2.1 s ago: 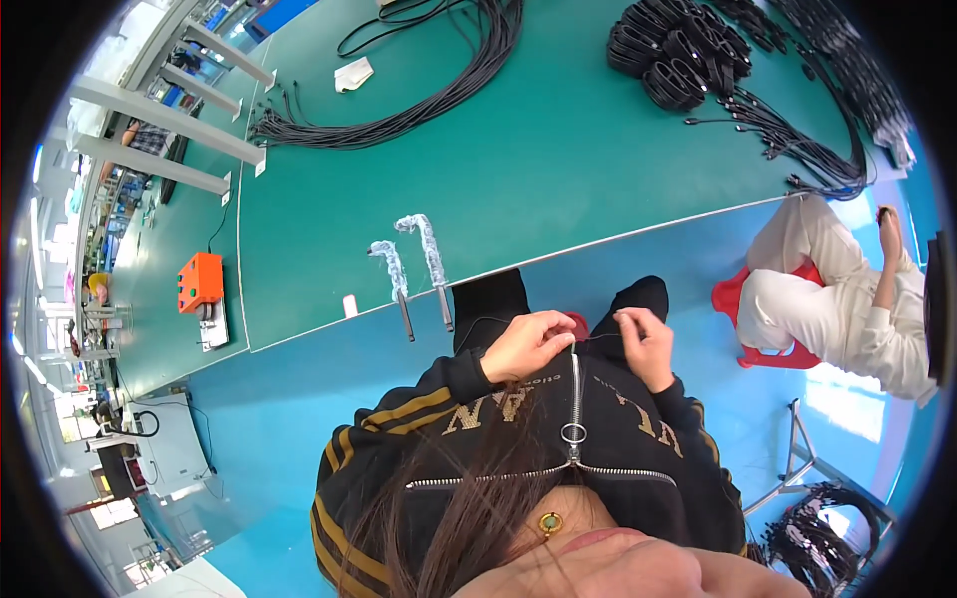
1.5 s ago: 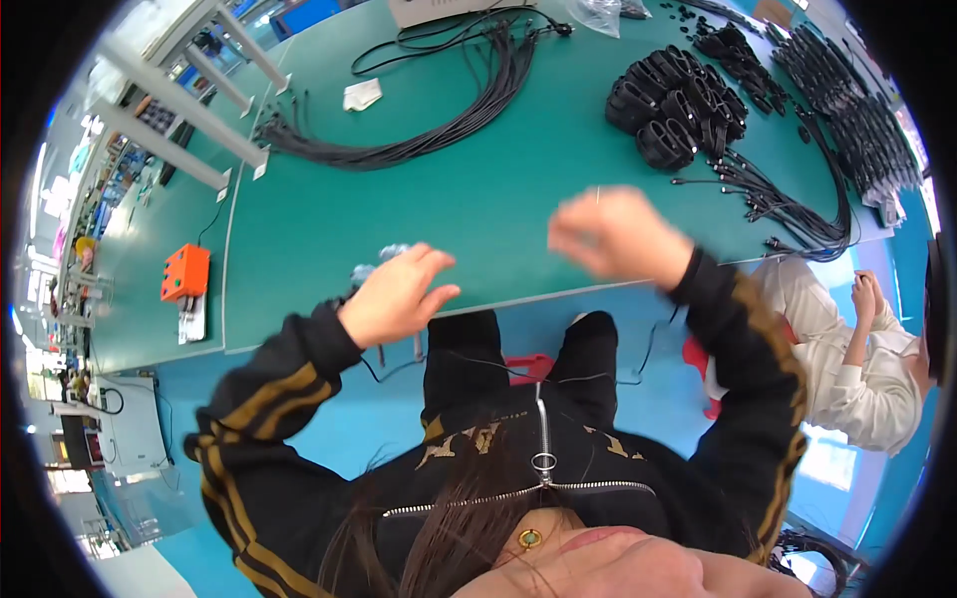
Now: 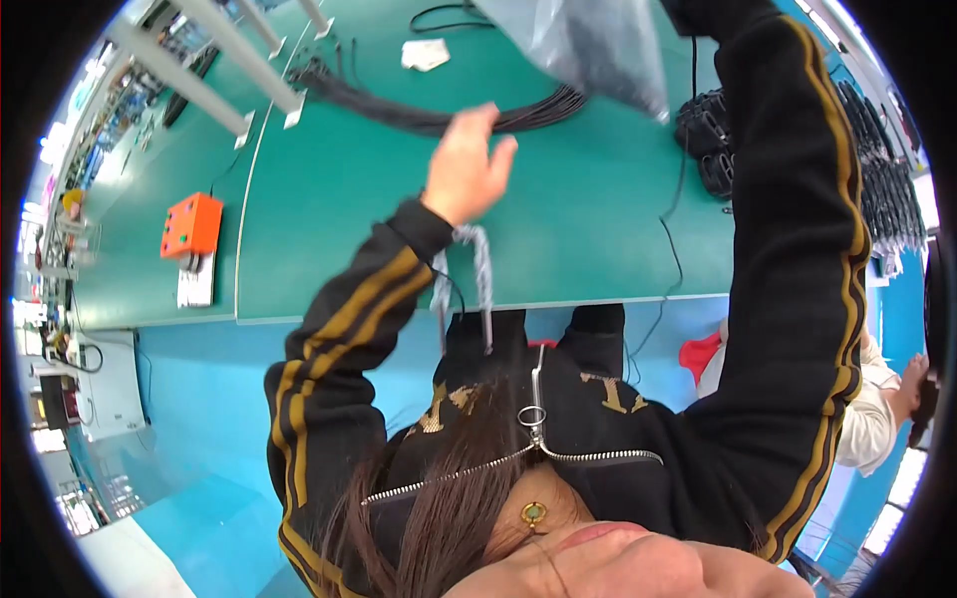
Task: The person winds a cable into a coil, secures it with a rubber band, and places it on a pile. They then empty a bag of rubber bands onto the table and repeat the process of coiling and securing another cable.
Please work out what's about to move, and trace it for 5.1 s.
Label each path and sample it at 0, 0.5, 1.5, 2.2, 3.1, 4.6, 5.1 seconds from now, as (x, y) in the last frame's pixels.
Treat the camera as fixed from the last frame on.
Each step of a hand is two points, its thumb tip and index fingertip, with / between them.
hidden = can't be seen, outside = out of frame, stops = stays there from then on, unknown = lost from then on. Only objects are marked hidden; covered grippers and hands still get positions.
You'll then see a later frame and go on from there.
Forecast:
clear plastic bag: (586, 42) (540, 92) (437, 222) (454, 226) (426, 192) (436, 202) (444, 208)
left hand: (511, 152)/(491, 119) (398, 179)/(359, 151) (324, 193)/(327, 200) (352, 151)/(348, 158) (320, 135)/(321, 130) (323, 113)/(333, 105) (349, 179)/(344, 188)

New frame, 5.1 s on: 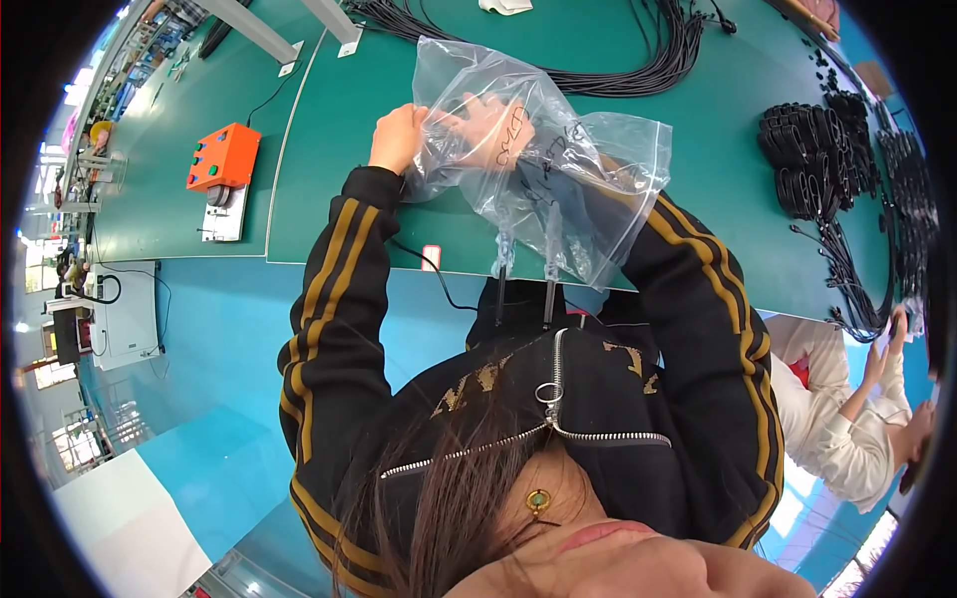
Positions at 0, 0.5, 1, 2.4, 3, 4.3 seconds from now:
clear plastic bag: (535, 158) (520, 128) (518, 128) (634, 87) (648, 101) (686, 80)
bunch of black rubber bands: (443, 147) (544, 120) (680, 146) stops
left hand: (426, 108)/(417, 118) (391, 103)/(385, 115) (388, 98)/(387, 113) outside outside outside
right hand: (460, 150)/(442, 113) (562, 143)/(548, 124) (683, 156)/(687, 131) (729, 150)/(728, 147) (741, 9)/outside (805, 35)/(795, 29)

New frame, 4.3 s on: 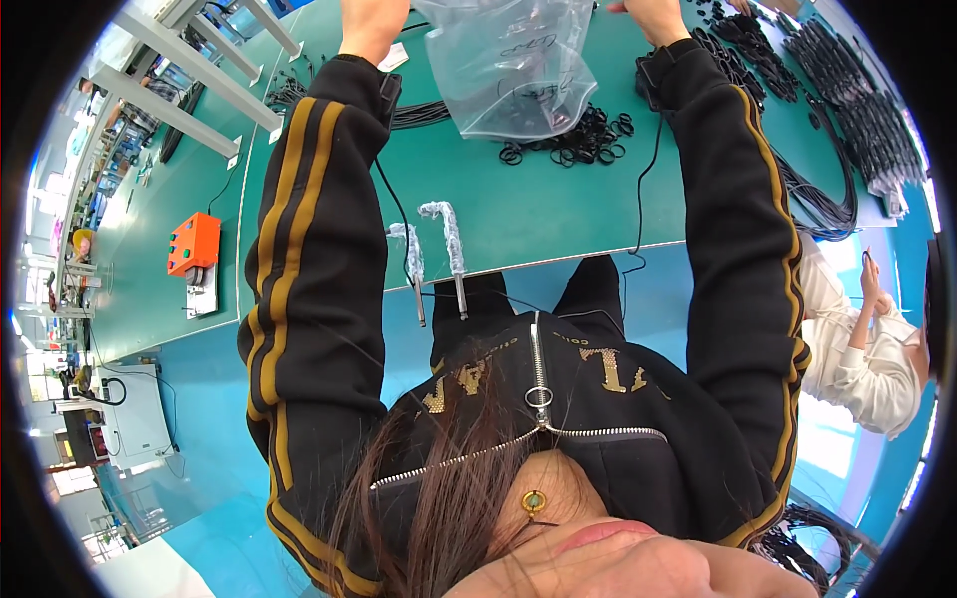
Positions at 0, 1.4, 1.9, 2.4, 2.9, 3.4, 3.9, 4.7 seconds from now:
clear plastic bag: (511, 63) (516, 48) outside outside hidden hidden hidden hidden
bunch of black rubber bands: (576, 139) (576, 139) (576, 139) (576, 139) (576, 139) (576, 139) (576, 139) (551, 109)
left hand: outside outside (402, 179)/(382, 151) (404, 187)/(382, 159) (409, 182)/(387, 153) (401, 174)/(382, 145) (452, 177)/(432, 134) (547, 150)/(540, 133)

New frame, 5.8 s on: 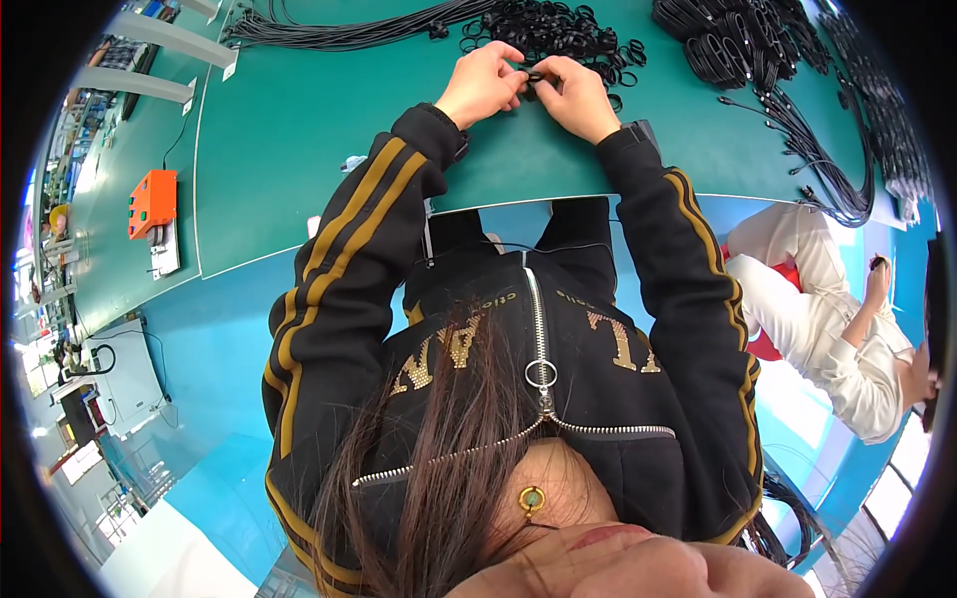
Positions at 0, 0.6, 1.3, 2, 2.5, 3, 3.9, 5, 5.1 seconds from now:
black rubber band: (534, 78) (535, 110) stops
black rubber band: hidden hidden hidden hidden hidden hidden (534, 69) (522, 71) (511, 68)
left hand: (521, 73)/(523, 71) (537, 63)/(535, 52) (529, 57)/(531, 44) (530, 59)/(524, 54) (519, 51)/(512, 45) (527, 64)/(520, 65) (529, 72)/(528, 71) (518, 71)/(524, 70) (509, 73)/(518, 68)
right hand: (544, 78)/(536, 63) (576, 63)/(571, 51) (572, 46)/(567, 42) (549, 59)/(550, 55) (557, 57)/(560, 60) (558, 56)/(558, 59) (541, 71)/(543, 73) (545, 72)/(552, 74) (557, 71)/(560, 69)

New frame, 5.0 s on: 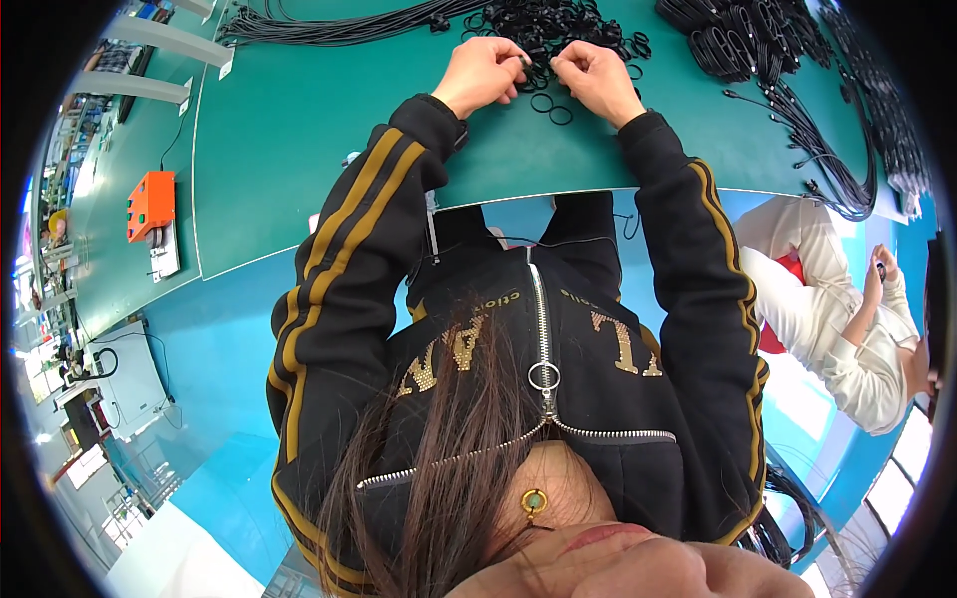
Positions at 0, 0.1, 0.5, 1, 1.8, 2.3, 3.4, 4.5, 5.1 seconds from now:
black rubber band: (526, 64) (514, 61) (537, 117) stops
left hand: (521, 64)/(528, 63) (513, 66)/(521, 61) (510, 62)/(536, 50) (562, 75)/(559, 67) (546, 44)/(539, 50) (540, 48)/(540, 49) (528, 51)/(523, 46) (552, 59)/(552, 53) (537, 61)/(529, 63)
right hand: (549, 65)/(556, 67) (561, 64)/(564, 62) (592, 70)/(584, 58) (591, 60)/(588, 51) (576, 49)/(571, 42) (564, 51)/(560, 43) (587, 42)/(588, 46) (568, 50)/(567, 58) (593, 42)/(592, 47)

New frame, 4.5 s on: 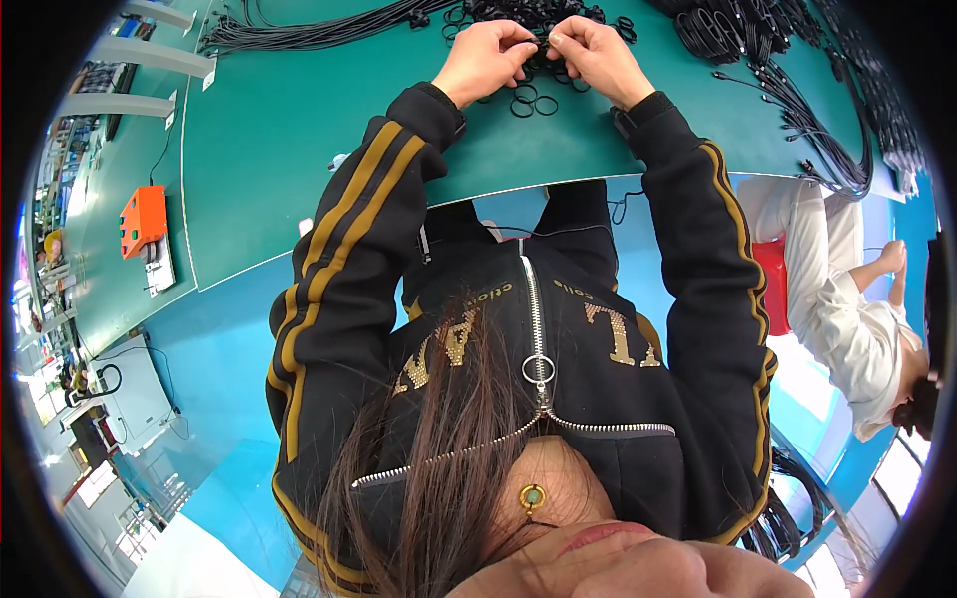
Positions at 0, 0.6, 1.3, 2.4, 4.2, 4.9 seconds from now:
left hand: (536, 48)/(536, 42) (521, 51)/(512, 54) (524, 56)/(520, 54) (506, 57)/(484, 57) (529, 50)/(526, 53) (498, 48)/(482, 52)
right hand: (552, 38)/(551, 46) (577, 29)/(576, 34) (547, 45)/(546, 45) (554, 48)/(558, 37) (543, 48)/(543, 53) (614, 49)/(618, 48)

